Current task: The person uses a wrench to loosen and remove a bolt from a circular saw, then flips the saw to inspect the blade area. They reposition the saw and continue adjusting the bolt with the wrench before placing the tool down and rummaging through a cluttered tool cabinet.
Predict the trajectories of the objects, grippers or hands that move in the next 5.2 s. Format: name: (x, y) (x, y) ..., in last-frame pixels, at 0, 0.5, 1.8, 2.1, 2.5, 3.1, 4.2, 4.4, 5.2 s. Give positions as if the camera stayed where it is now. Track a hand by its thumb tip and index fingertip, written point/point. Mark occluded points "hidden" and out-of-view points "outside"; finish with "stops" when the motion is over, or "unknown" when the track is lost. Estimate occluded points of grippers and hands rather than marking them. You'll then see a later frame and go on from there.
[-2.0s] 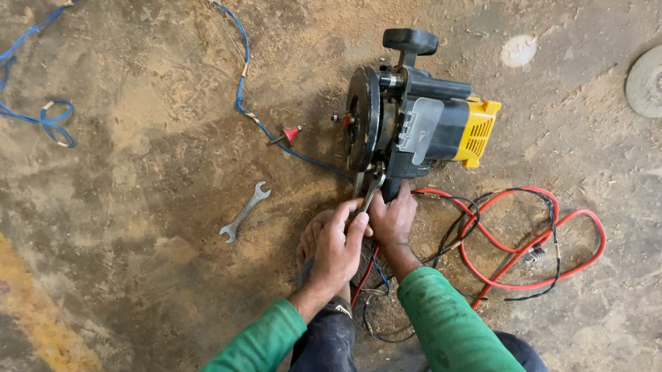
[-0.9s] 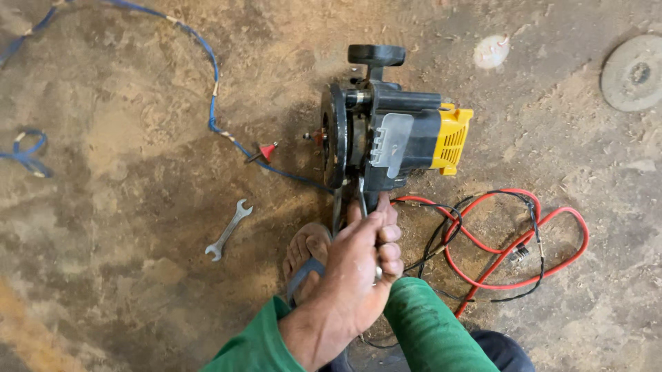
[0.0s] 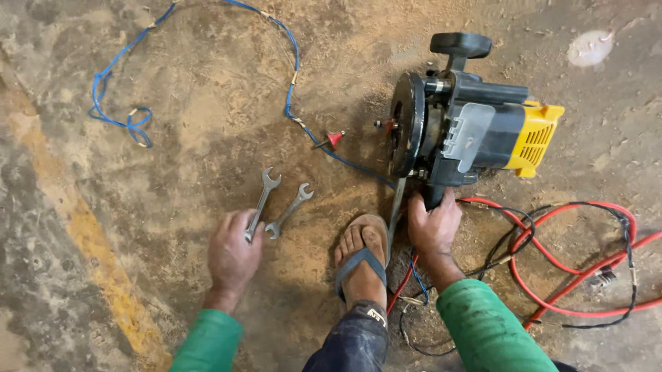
black and yellow electric router: (468, 128) (473, 127) (466, 122) (464, 121) (464, 121) (462, 121) (460, 121) (459, 120) (460, 115)
smaller silver open-ended wrench: (290, 211) (291, 218) (402, 206) (407, 201) (431, 209) (394, 218) (386, 210) (388, 205) (394, 199)
left hand: (263, 223)/(253, 211) (287, 235)/(270, 225) (400, 219)/(395, 214) (405, 214)/(400, 215) (426, 191)/(438, 206) (399, 223)/(403, 212) (386, 223)/(386, 214) (388, 219)/(391, 210) (401, 198)/(407, 221)

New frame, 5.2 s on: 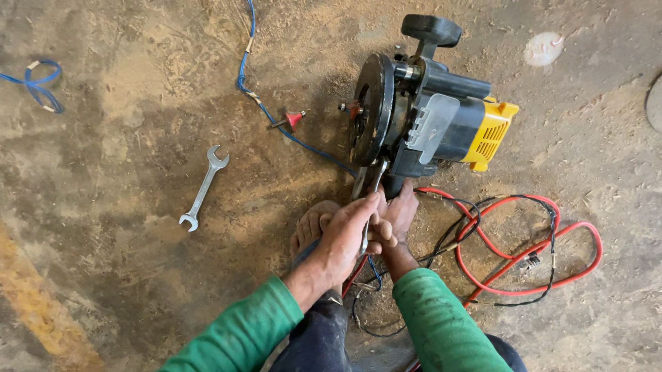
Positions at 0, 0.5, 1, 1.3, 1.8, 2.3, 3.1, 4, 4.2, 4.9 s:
black and yellow electric router: (427, 116) (429, 105) (432, 122) (428, 127) (421, 118) (416, 120) (410, 118) (405, 125) (398, 125) (413, 49)
smaller silver open-ended wrench: (371, 205) (416, 150) (267, 195) (274, 202) stops
left hand: (370, 197)/(375, 220) (418, 153)/(427, 179) (283, 201)/(284, 213) (306, 210)/(305, 196) (380, 193)/(370, 164) (371, 202)/(367, 176) (365, 196)/(370, 174) (334, 196)/(336, 227) (302, 207)/(303, 238) (239, 190)/(246, 197)
right hand: (378, 177)/(393, 176) (375, 174)/(390, 172) (378, 182)/(395, 177) (376, 185)/(390, 178) (372, 175)/(388, 172) (369, 177)/(385, 176) (367, 175)/(382, 174) (366, 182)/(380, 179) (363, 184)/(377, 183) (408, 179)/(389, 175)

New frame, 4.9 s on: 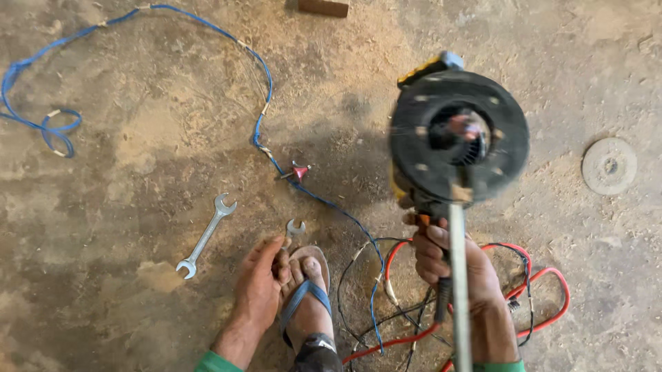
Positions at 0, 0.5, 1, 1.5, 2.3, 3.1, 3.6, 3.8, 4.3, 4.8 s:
black and yellow electric router: (455, 143) (467, 166) (480, 155) (470, 154) (493, 162) (514, 169) (553, 160) (566, 152) (600, 148) (558, 172)
left hand: (276, 240)/(282, 247) (343, 183)/(346, 182) (418, 96)/(406, 106) (395, 91)/(390, 124) (458, 222)/(464, 196) (430, 259)/(426, 238) (497, 139)/(490, 84) (536, 90)/(530, 37) (536, 100)/(540, 53) (573, 117)/(558, 97)
right hand: (436, 233)/(418, 229) (451, 239)/(437, 235) (454, 239)/(434, 234) (455, 235)/(424, 229) (423, 234)/(408, 230) (433, 240)/(410, 225) (508, 240)/(522, 223) (487, 226)/(519, 203) (512, 217)/(505, 205) (481, 199)/(455, 199)

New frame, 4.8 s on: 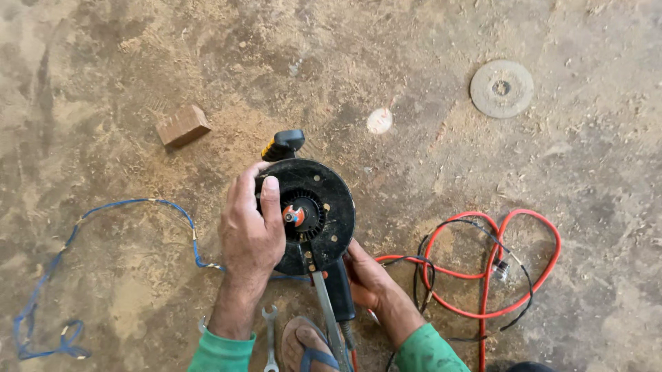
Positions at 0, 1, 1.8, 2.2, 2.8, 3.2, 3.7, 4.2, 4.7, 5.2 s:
black and yellow electric router: (303, 219) (317, 197) (304, 215) (305, 217) (305, 215) (307, 215) (306, 215) (301, 215) (292, 221) (270, 231)
left hand: (270, 179)/(264, 164) (270, 156)/(272, 143) (257, 172)/(259, 156) (259, 171)/(262, 157) (259, 174)/(264, 161) (262, 174)/(266, 161) (263, 174)/(268, 162) (257, 173)/(263, 162) (245, 179)/(250, 167) (226, 192)/(232, 180)
right hand: (341, 231)/(318, 246) (350, 215)/(326, 215) (341, 221)/(317, 230) (344, 225)/(320, 229) (349, 228)/(319, 235) (346, 229)/(323, 228) (344, 224)/(317, 232) (337, 223)/(313, 227) (333, 232)/(309, 237) (328, 243)/(307, 243)

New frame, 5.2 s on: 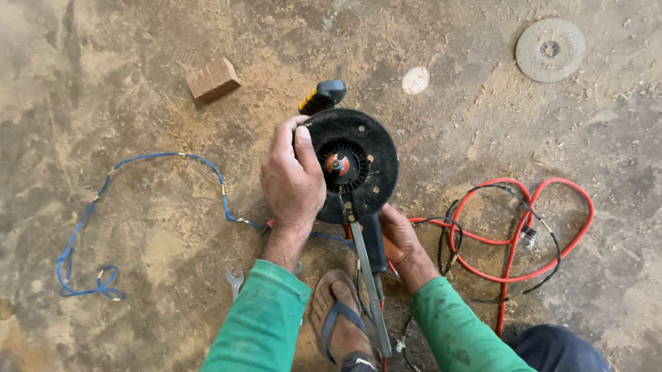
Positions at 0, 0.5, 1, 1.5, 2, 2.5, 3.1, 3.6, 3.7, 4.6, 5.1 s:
black and yellow electric router: (343, 168) (341, 168) (340, 166) (342, 164) (343, 164) (343, 163) (352, 153) (352, 158) stops
left hand: (302, 128)/(304, 117) (293, 129)/(295, 119) (293, 125)/(295, 116) (297, 122)/(299, 115) (303, 120)/(304, 115) (305, 117)/(308, 111) (318, 93)/(317, 85) (320, 103)/(319, 96) (320, 104)/(319, 96) (325, 104)/(325, 99) (325, 104)/(325, 99)
right hand: (379, 194)/(356, 194) (377, 194)/(353, 198) (366, 191)/(347, 195) (363, 189)/(345, 196) (368, 189)/(349, 193) (375, 186)/(351, 190) (384, 172)/(358, 176) (386, 171)/(358, 176) (385, 173)/(358, 177) (394, 176)/(371, 175) (390, 179)/(363, 180)

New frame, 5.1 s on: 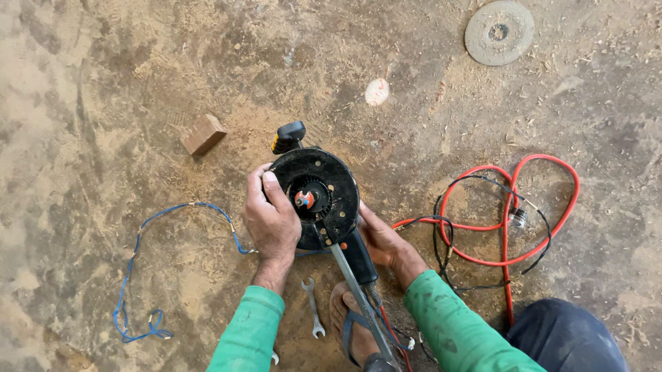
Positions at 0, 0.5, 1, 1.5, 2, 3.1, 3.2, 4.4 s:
black and yellow electric router: (312, 202) (316, 198) (320, 195) (321, 194) (319, 197) (318, 192) (316, 187) (314, 193)
right hand: (356, 205)/(334, 209) (361, 193)/(333, 203) (357, 190)/(331, 197) (365, 197)/(340, 198) (366, 198)/(340, 204) (355, 196)/(335, 205) (360, 191)/(340, 188) (358, 203)/(336, 205)

